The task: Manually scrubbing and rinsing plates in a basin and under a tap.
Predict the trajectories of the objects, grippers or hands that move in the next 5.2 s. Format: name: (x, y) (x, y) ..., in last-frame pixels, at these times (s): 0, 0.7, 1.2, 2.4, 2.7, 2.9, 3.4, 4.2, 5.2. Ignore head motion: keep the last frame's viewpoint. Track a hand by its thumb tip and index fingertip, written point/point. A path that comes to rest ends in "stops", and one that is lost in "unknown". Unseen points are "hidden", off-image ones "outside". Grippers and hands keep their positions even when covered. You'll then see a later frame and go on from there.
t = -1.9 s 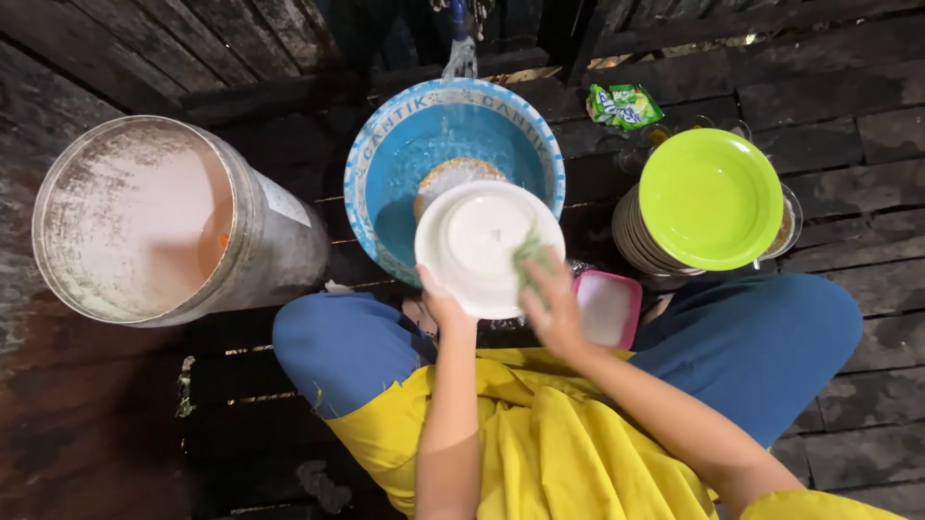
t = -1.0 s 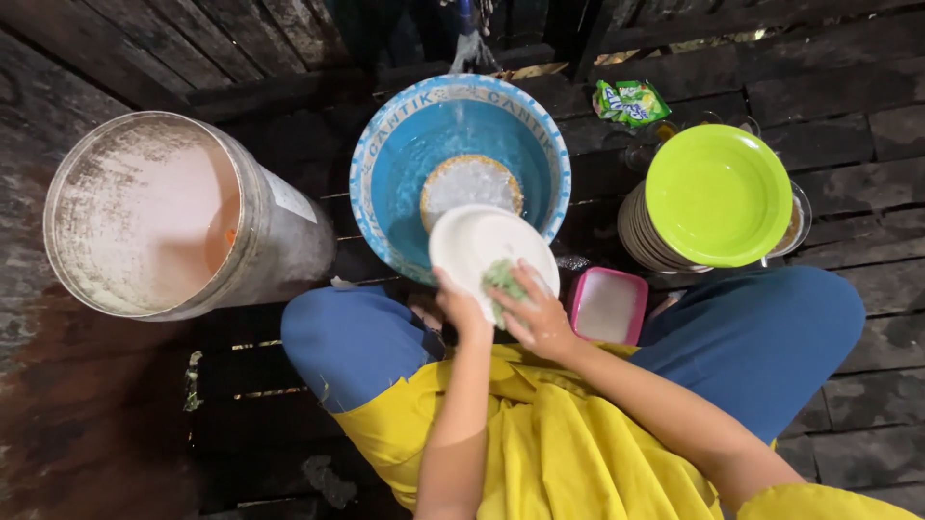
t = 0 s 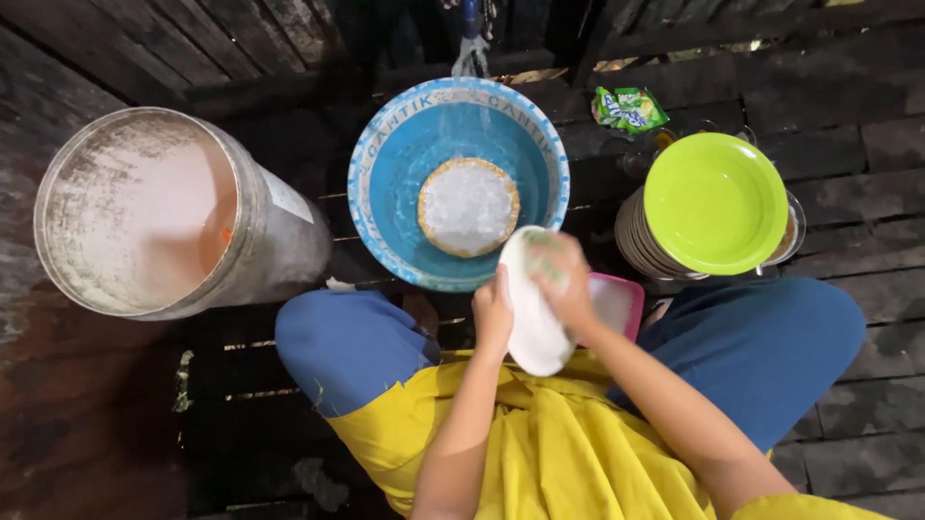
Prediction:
white plate with orange rim: (536, 300) (532, 241) (515, 259) (527, 276) (526, 274) (526, 269) (525, 267) (517, 271) (517, 268)
green soapy sponge: (545, 261) (579, 265) (517, 303) (521, 241) (519, 305) (541, 233) (503, 301) (515, 298) (524, 227)
left hand: (499, 266)/(514, 283) (505, 254)/(492, 248) (484, 279)/(478, 283) (466, 281)/(476, 284) (465, 278)/(469, 279) (468, 275)/(477, 278) (463, 273)/(476, 278) stops
right hand: (527, 271)/(534, 251) (572, 280)/(571, 250) (526, 326)/(513, 307) (504, 269)/(496, 247) (532, 325)/(506, 311) (543, 255)/(522, 233) (513, 324)/(492, 301) (522, 315)/(501, 296) (528, 253)/(512, 226)

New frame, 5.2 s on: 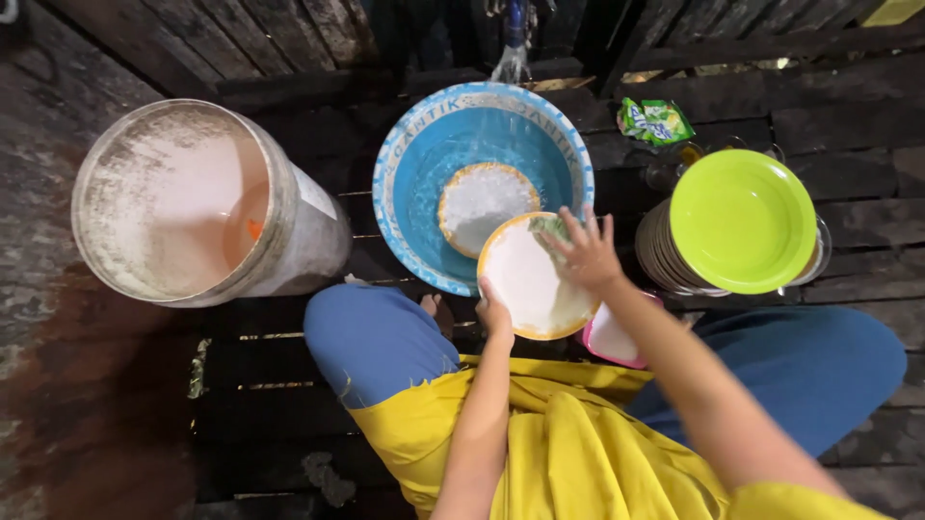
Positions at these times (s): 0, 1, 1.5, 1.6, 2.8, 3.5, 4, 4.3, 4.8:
white plate with orange rim: (539, 274) (491, 252) (496, 208) (503, 194) (474, 197) stops
green soapy sponge: (549, 234) (637, 257) (648, 250) (650, 252) (696, 241) (552, 239) (519, 307) (583, 216) (571, 225)
lime green plastic plate: (741, 221) (741, 221) (741, 221) (741, 221) (750, 163) (537, 252) (534, 251) (565, 262) (533, 239)
left hand: (483, 277)/(497, 287) (458, 273)/(450, 276) (487, 255)/(476, 253) (502, 245)/(491, 240) (679, 191)/(686, 180) (466, 251)/(479, 256) (464, 254)/(475, 255) (488, 255)/(494, 255) (460, 247)/(471, 245)
right hand: (552, 260)/(538, 232) (651, 267)/(629, 247) (659, 269)/(642, 249) (661, 271)/(645, 250) (702, 241)/(687, 218) (547, 275)/(544, 244) (522, 334)/(508, 311) (571, 244)/(569, 205) (565, 260)/(556, 232)

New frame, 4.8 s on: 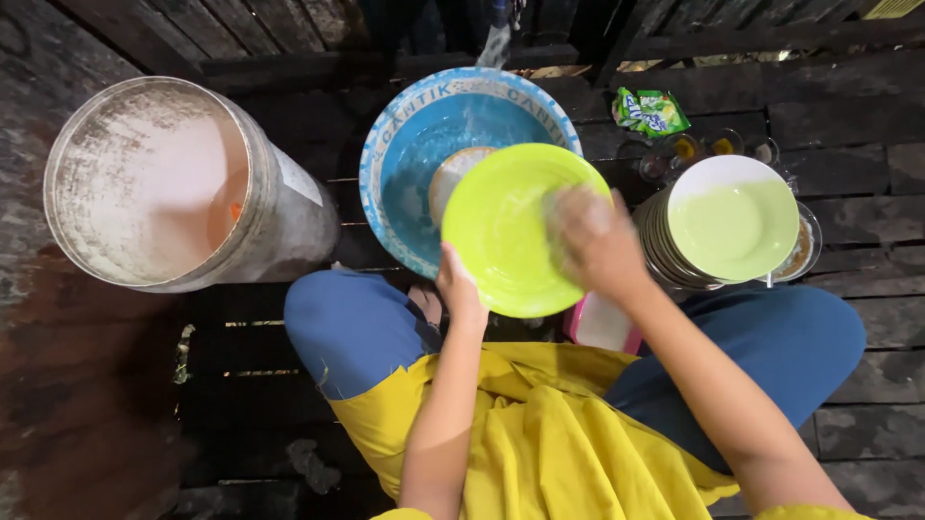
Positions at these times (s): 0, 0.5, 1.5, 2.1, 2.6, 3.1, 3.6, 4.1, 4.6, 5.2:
green soapy sponge: (567, 217) (505, 294) (625, 230) (531, 264) (591, 225) (569, 237) (517, 276) (585, 241) (587, 233) (530, 283)
lime green plastic plate: (528, 230) (531, 232) (548, 231) (514, 225) (507, 223) (553, 266) (528, 244) (522, 243) (555, 272) (543, 258)
left hand: (454, 236)/(465, 235) (453, 240)/(466, 239) (457, 229)/(472, 221) (437, 238)/(466, 230) (441, 242)/(462, 239) (518, 264)/(528, 286) (470, 246)/(491, 246) (458, 239)/(485, 241) (508, 260)/(524, 274) (495, 256)/(516, 262)
right hand: (559, 253)/(551, 224) (513, 321)/(492, 289) (592, 238)/(594, 229) (532, 295)/(520, 263) (581, 235)/(586, 201) (555, 248)/(563, 230) (512, 304)/(510, 282) (572, 230)/(581, 208) (571, 226)/(580, 206) (515, 307)/(515, 278)

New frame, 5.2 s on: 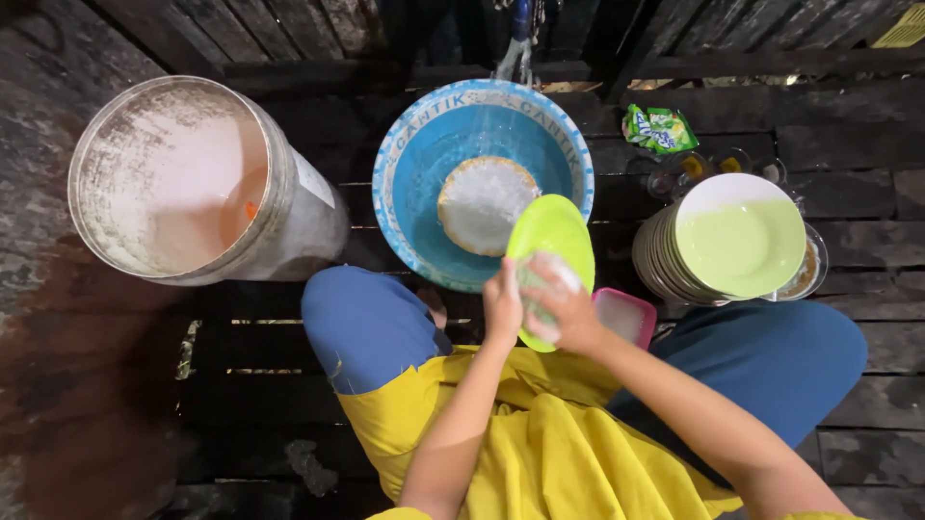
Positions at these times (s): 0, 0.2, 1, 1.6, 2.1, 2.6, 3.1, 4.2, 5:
green soapy sponge: (536, 292) (590, 235) (592, 229) (534, 275) (648, 243) (541, 303) (571, 241) (558, 290) hidden
lime green plastic plate: (549, 269) (558, 280) (556, 272) (549, 266) (554, 252) (530, 251) (551, 260) (478, 222) (498, 195)
left hand: (502, 265)/(523, 272) (521, 268)/(535, 286) (519, 272)/(529, 292) (502, 259)/(518, 265) (469, 240)/(494, 246) (521, 259)/(520, 256) (521, 255)/(522, 246) (480, 272)/(455, 269) (671, 220)/(660, 210)
right hand: (521, 315)/(522, 287) (578, 233)/(581, 212) (584, 229)/(588, 202) (523, 305)/(519, 277) (618, 216)/(612, 211) (551, 323)/(524, 279) (550, 247)/(573, 203) (544, 298)/(542, 280) (590, 325)/(588, 322)

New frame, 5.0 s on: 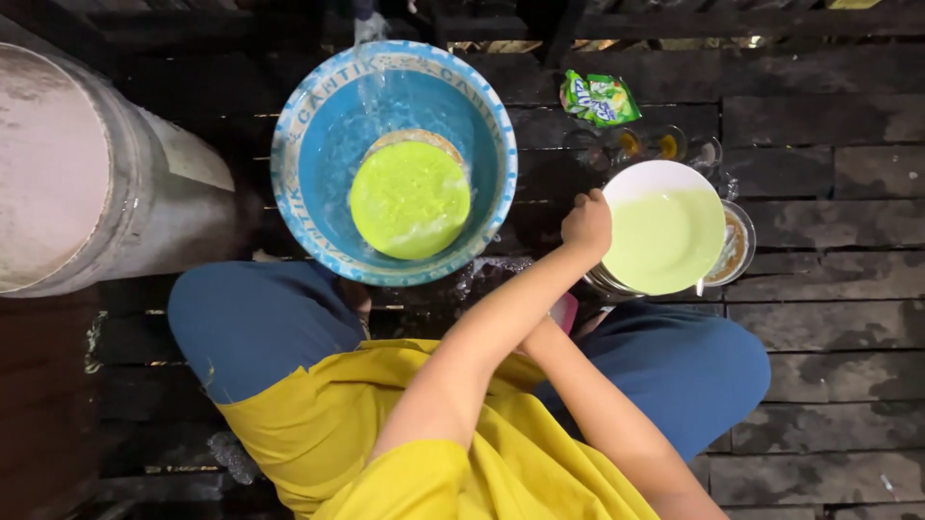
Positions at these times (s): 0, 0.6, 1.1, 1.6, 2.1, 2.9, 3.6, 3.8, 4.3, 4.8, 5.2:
green soapy sponge: hidden hidden hidden hidden (506, 262) (445, 314) (435, 310) (480, 246) (468, 294) (548, 239) (416, 295)
pale green and white plate: (661, 227) (659, 227) (659, 222) (680, 198) (476, 287) (482, 294) (440, 276) (453, 297) (455, 271) (451, 290) (444, 274)
left hand: (601, 215)/(592, 203) (607, 228)/(590, 205) (615, 218)/(605, 197) (637, 196)/(649, 179) (415, 253)/(421, 252) (421, 261)/(433, 267) (379, 255)/(402, 260) (401, 262)/(421, 268) (412, 251)/(422, 248) (394, 249)/(417, 252) (391, 258)/(414, 257)
right hand: (508, 332)/(509, 325) (578, 346)/(576, 334) (538, 338)/(537, 323) (516, 322)/(516, 304) (496, 293)/(495, 255) (424, 339)/(423, 284) (423, 333)/(423, 286) (478, 284)/(473, 224) (479, 313)/(459, 283) (519, 232)/(540, 214) (417, 325)/(405, 299)

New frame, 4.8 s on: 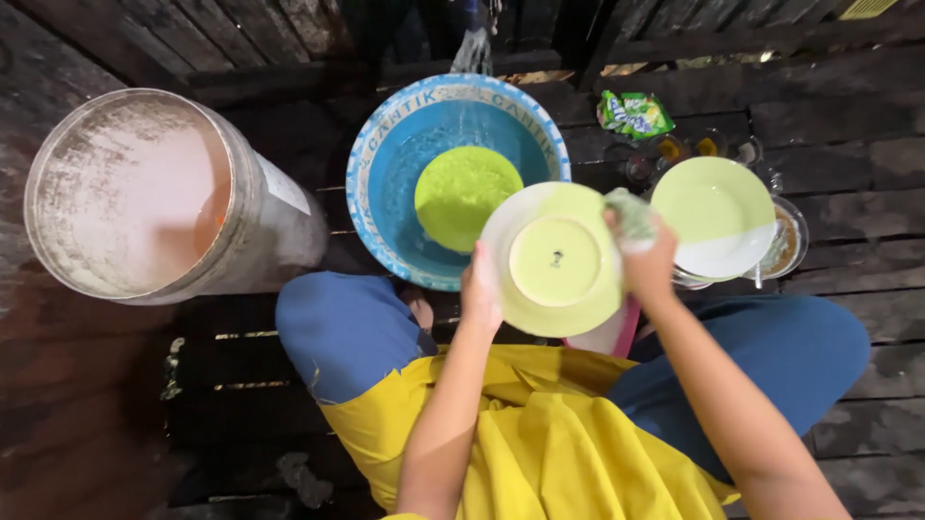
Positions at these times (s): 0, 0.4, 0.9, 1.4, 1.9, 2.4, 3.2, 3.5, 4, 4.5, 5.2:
green soapy sponge: (629, 218) (505, 279) (568, 230) (543, 251) (525, 268) (582, 250) (590, 325) (594, 323) (578, 324) (589, 331) (589, 308)
pale green and white plate: (554, 259) (535, 254) (520, 254) (551, 294) (515, 262) (541, 278) (493, 215) (482, 195) stops
pale green and white plate: (713, 217) (713, 217) (713, 217) (713, 217) (713, 217) (713, 217) (713, 217) (713, 217) (719, 214) (710, 218) (725, 156)
left hand: (477, 239)/(496, 244) (470, 252)/(489, 253) (456, 243)/(477, 249) (504, 259)/(522, 278) (455, 252)/(477, 262) (501, 243)/(503, 260) (510, 225)/(501, 232) (502, 232)/(481, 220) (670, 207)/(641, 187) (654, 212)/(638, 187) (649, 175)/(666, 150)
right hand: (600, 213)/(618, 196) (506, 308)/(494, 283) (574, 220)/(570, 204) (529, 264)/(534, 240) (517, 293)/(518, 268) (574, 233)/(577, 224) (603, 315)/(588, 308) (601, 319)/(595, 312) (591, 316)/(587, 314) (593, 312)/(594, 314) (585, 306)/(581, 293)

